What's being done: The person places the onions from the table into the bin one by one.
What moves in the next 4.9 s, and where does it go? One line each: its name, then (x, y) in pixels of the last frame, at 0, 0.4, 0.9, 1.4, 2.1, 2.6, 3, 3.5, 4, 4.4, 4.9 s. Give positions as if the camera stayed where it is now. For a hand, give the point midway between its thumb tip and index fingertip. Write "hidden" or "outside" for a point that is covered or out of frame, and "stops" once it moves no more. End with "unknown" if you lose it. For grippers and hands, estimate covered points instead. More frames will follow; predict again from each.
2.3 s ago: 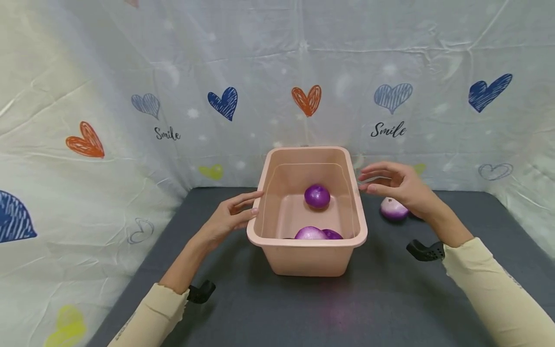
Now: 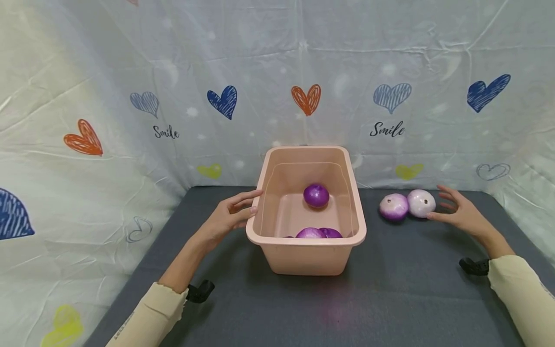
purple and white onion: (421, 203) (421, 203) (420, 205) (425, 206) (441, 206) (428, 207) (417, 204) (398, 193) (375, 177) (353, 178) (329, 202)
right hand: (411, 198) (400, 197) (398, 198) (404, 200) (419, 200) (410, 202) (400, 198) (380, 186) (357, 172) (335, 173) (327, 177)

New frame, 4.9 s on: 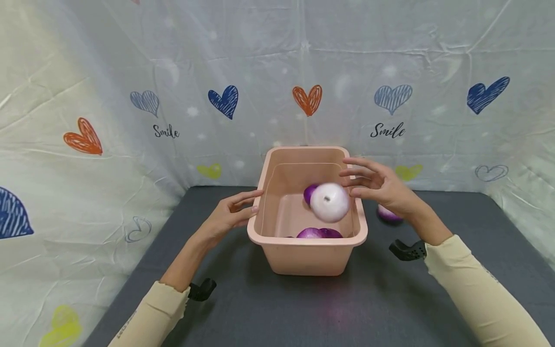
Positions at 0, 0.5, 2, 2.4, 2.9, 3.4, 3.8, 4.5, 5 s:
purple and white onion: (390, 213) (390, 213) (390, 213) (393, 208) (394, 208) (407, 210) (418, 207) (411, 199) (389, 185)
right hand: (328, 178) (364, 187) (391, 203) (374, 203) (375, 204) (389, 206) (401, 203) (395, 195) (375, 182)

